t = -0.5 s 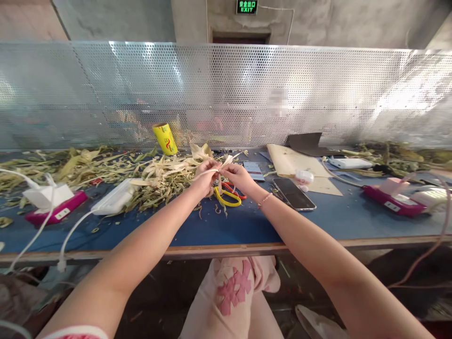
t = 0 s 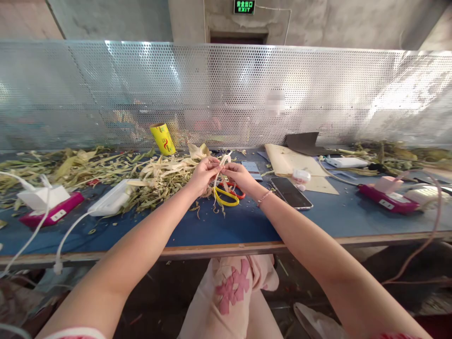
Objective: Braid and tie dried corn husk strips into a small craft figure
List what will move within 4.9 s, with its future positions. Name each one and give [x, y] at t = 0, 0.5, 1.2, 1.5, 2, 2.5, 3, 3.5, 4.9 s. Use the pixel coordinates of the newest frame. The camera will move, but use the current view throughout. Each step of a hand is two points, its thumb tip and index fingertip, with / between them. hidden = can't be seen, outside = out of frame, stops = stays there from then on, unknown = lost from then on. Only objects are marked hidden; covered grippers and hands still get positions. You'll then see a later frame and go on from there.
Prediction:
left hand: [225, 167]/[218, 164] [218, 167]/[213, 166] [223, 172]/[221, 170] [223, 176]/[224, 174] [225, 175]/[223, 177] [222, 168]/[219, 172] [226, 174]/[222, 172] [220, 164]/[219, 173] [223, 165]/[222, 167]
right hand: [220, 169]/[222, 173] [220, 183]/[216, 179] [217, 180]/[213, 183] [224, 168]/[222, 173] [221, 169]/[230, 177] [225, 163]/[228, 168] [224, 167]/[222, 169] [222, 171]/[215, 172] [223, 165]/[229, 176]

